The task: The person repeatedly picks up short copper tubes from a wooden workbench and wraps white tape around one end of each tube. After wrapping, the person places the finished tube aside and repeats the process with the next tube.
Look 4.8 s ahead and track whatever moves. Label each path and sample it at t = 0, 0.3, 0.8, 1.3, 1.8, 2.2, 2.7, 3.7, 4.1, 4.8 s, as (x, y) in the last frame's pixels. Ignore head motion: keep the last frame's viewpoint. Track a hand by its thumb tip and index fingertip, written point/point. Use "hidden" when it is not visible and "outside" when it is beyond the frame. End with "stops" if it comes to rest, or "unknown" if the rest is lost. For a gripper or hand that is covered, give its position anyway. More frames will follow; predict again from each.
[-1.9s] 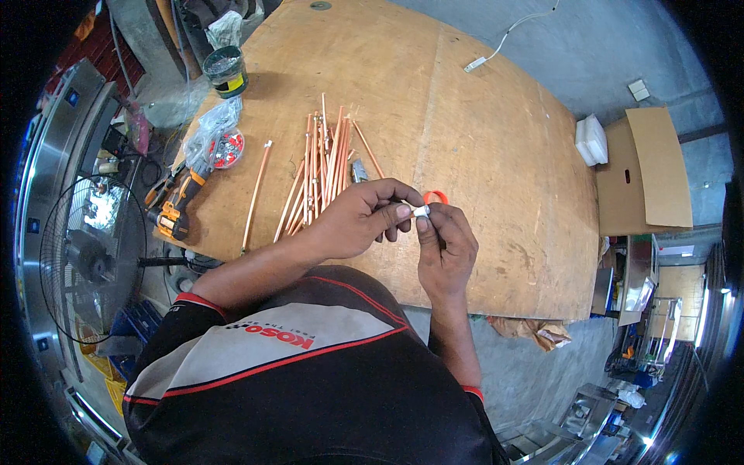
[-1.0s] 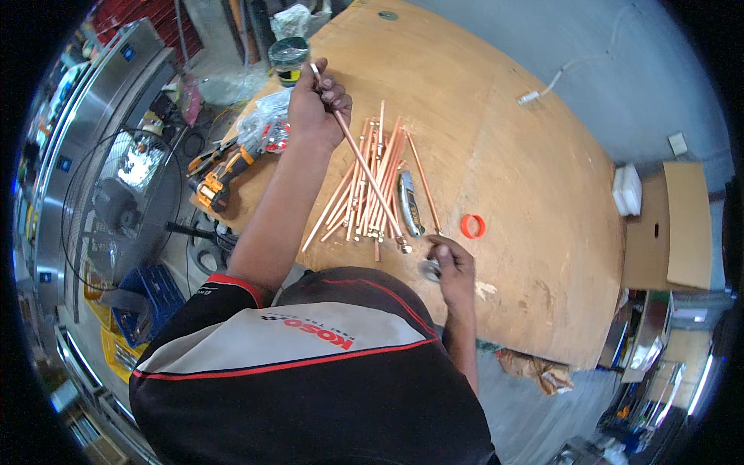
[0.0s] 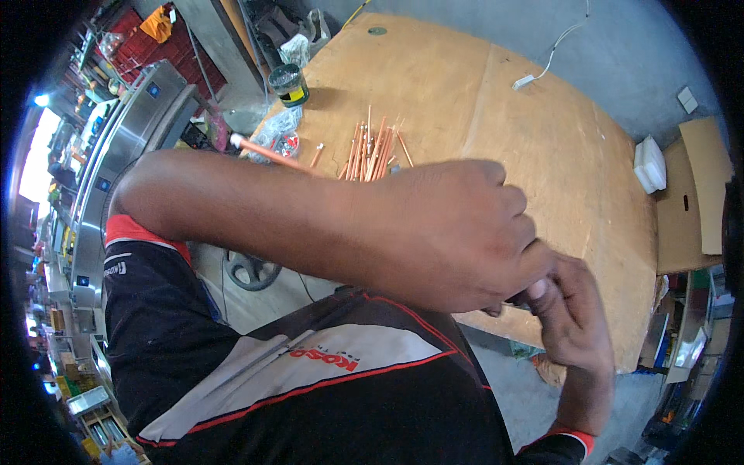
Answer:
copper tube with brass nuts: (305, 167) (564, 228) (545, 232) (563, 271) (296, 103) (298, 158) (308, 176) (329, 190) stops
copper tube with brass nuts: (316, 156) (316, 156) (316, 156) (316, 156) (316, 156) (316, 156) (316, 156) (298, 208) (542, 271) (566, 273)
white tape roll: hidden hidden (670, 264) (679, 275) (560, 292) (515, 285) (519, 300) (502, 257) (562, 229) hidden
left hand: (495, 285)/(492, 256) (543, 249)/(526, 203) (525, 274)/(512, 231) (535, 332)/(533, 302) (263, 175)/(265, 181) (282, 202)/(273, 196) (291, 203)/(286, 197) (274, 143)/(247, 119) (567, 184)/(566, 162) (570, 283)/(590, 251)
right hand: (519, 281)/(510, 285) (638, 306)/(628, 303) (640, 279)/(654, 281) (655, 287)/(663, 288) (568, 280)/(560, 280) (517, 272)/(518, 260) (518, 283)/(520, 274) (500, 242)/(499, 232) (570, 216)/(560, 205) (561, 273)/(559, 264)

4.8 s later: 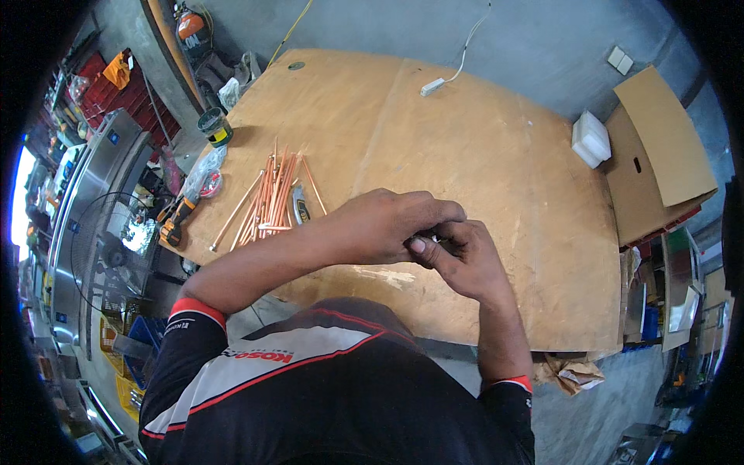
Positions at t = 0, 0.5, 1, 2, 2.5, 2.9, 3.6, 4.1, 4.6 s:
copper tube with brass nuts: (384, 236) (388, 229) (357, 296) (224, 204) (226, 196) stops
copper tube with brass nuts: (236, 231) (236, 231) (236, 231) (236, 231) (237, 218) (156, 195) (341, 222) (333, 227) (338, 216)
white tape roll: hidden hidden (569, 243) (429, 268) (423, 278) (424, 261) (377, 243) (377, 248) (366, 232)
left hand: (432, 255)/(452, 217) (287, 204)/(269, 182) (211, 286)/(173, 257) (211, 237)/(205, 234) (225, 256)/(221, 256) (142, 200)/(146, 202) (378, 262)/(359, 237) (361, 242)/(356, 241) (347, 223)/(351, 219)
right hand: (414, 245)/(420, 238) (490, 281)/(508, 272) (523, 295)/(555, 281) (431, 265)/(427, 252) (427, 271)/(425, 250) (426, 259)/(427, 235) (372, 254)/(375, 232) (370, 249)/(378, 203) (366, 239)/(366, 233)

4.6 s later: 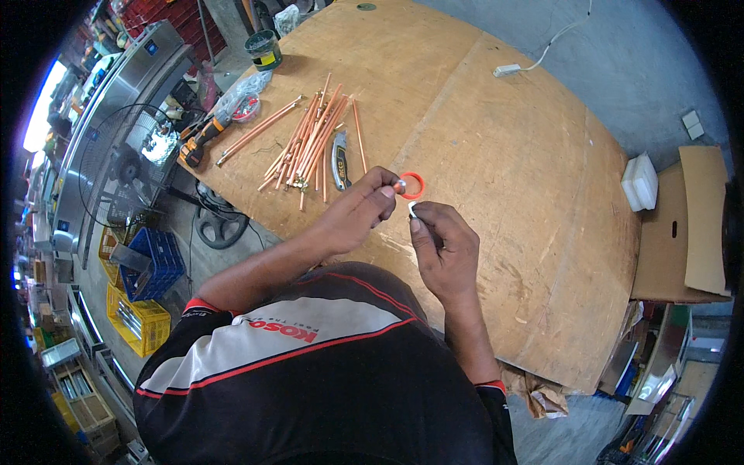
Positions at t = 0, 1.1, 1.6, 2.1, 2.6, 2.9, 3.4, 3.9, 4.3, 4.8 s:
copper tube with brass nuts: (393, 189) (413, 214) (410, 214) (414, 218) stops
white tape roll: (416, 213) hidden hidden hidden hidden (449, 233) (436, 209) hidden hidden hidden
left hand: (397, 195)/(400, 191) (412, 227)/(414, 206) (411, 219)/(414, 206) (408, 217)/(418, 216) (413, 218)/(417, 227) (411, 229)/(407, 220) (408, 222)/(409, 219) (409, 227)/(410, 221) (411, 224)/(414, 228) (408, 227)/(407, 224)
right hand: (414, 221)/(415, 213) (427, 217)/(429, 215) (419, 218)/(417, 215) (415, 221)/(418, 218) (417, 224)/(421, 212) (424, 218)/(430, 208) (428, 219)/(431, 212) (428, 220)/(429, 218) stops

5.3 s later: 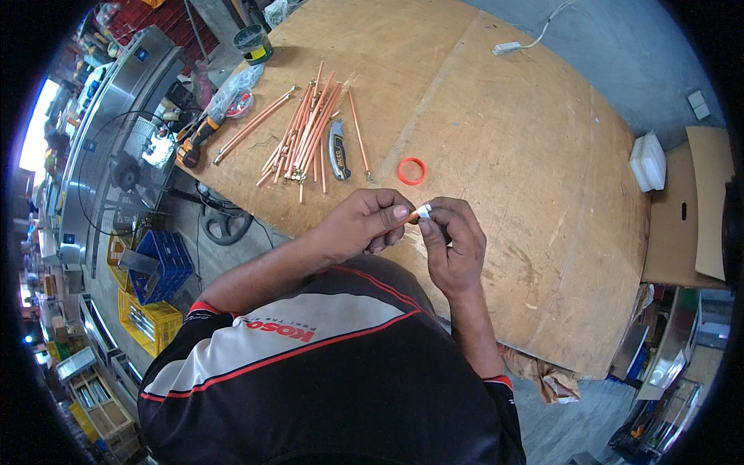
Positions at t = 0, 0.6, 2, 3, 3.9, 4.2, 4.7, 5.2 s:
left hand: (406, 207)/(410, 222) (409, 211)/(408, 223) (412, 216)/(412, 218) (413, 222)/(409, 221) (410, 213)/(409, 223) (411, 218)/(408, 221) (408, 214)/(405, 222) (407, 202)/(407, 217)
right hand: (419, 221)/(423, 215) (428, 221)/(428, 216) (425, 216)/(427, 211) (422, 217)/(424, 210) (421, 219)/(423, 212) (420, 216)/(422, 209) (414, 221)/(418, 209) (422, 214)/(427, 199)

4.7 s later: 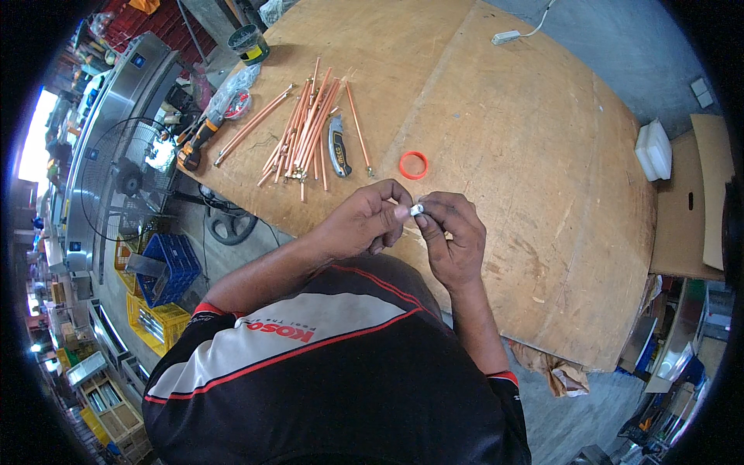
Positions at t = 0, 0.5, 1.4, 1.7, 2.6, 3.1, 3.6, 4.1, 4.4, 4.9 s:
copper tube with brass nuts: (410, 213) (410, 203) (411, 200) (407, 202) (408, 196) (384, 213) (236, 148) (265, 141) (303, 134) (282, 137)
white tape roll: hidden (435, 193) (441, 217) hidden hidden hidden (373, 204) (282, 173) (267, 159) (273, 132)
left hand: (408, 211)/(405, 219) (407, 199)/(408, 214) (410, 197)/(412, 205) (413, 205)/(410, 191) (406, 191)/(408, 190) (389, 221)/(386, 215) (149, 133)/(157, 129) (227, 138)/(237, 140) (274, 157)/(286, 164) (255, 134)/(267, 114)
right hand: (415, 218)/(419, 206) (423, 211)/(428, 196) (429, 213)/(438, 204) (421, 207)/(428, 204) (420, 196)/(422, 195) (393, 216)/(404, 216) (366, 188)/(366, 184) (274, 155)/(288, 149) (260, 144)/(269, 133) (277, 170)/(280, 163)

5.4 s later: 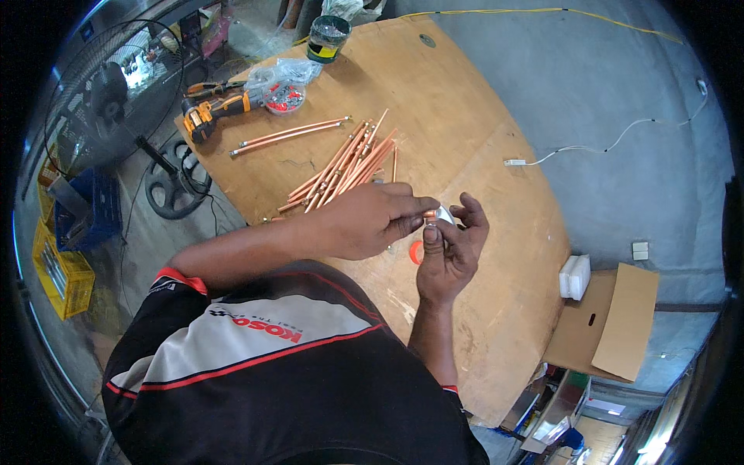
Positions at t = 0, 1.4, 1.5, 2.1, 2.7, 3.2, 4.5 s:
copper tube with brass nuts: (425, 215) (376, 210) (376, 209) (387, 213) (390, 225) stops
white tape roll: (443, 217) (401, 226) (401, 224) (400, 230) (412, 219) (413, 220) (406, 219)
left hand: (418, 224)/(431, 207) (401, 220)/(401, 224) (401, 218)/(400, 223) (397, 223)/(397, 220) (391, 219)/(387, 227) (393, 224)/(388, 221) (391, 223)/(391, 219)
right hand: (423, 226)/(430, 219) (398, 244)/(406, 219) (395, 239)/(410, 217) (384, 224)/(396, 204) (390, 231)/(395, 216) (394, 232)/(397, 224) (393, 226)/(394, 225)

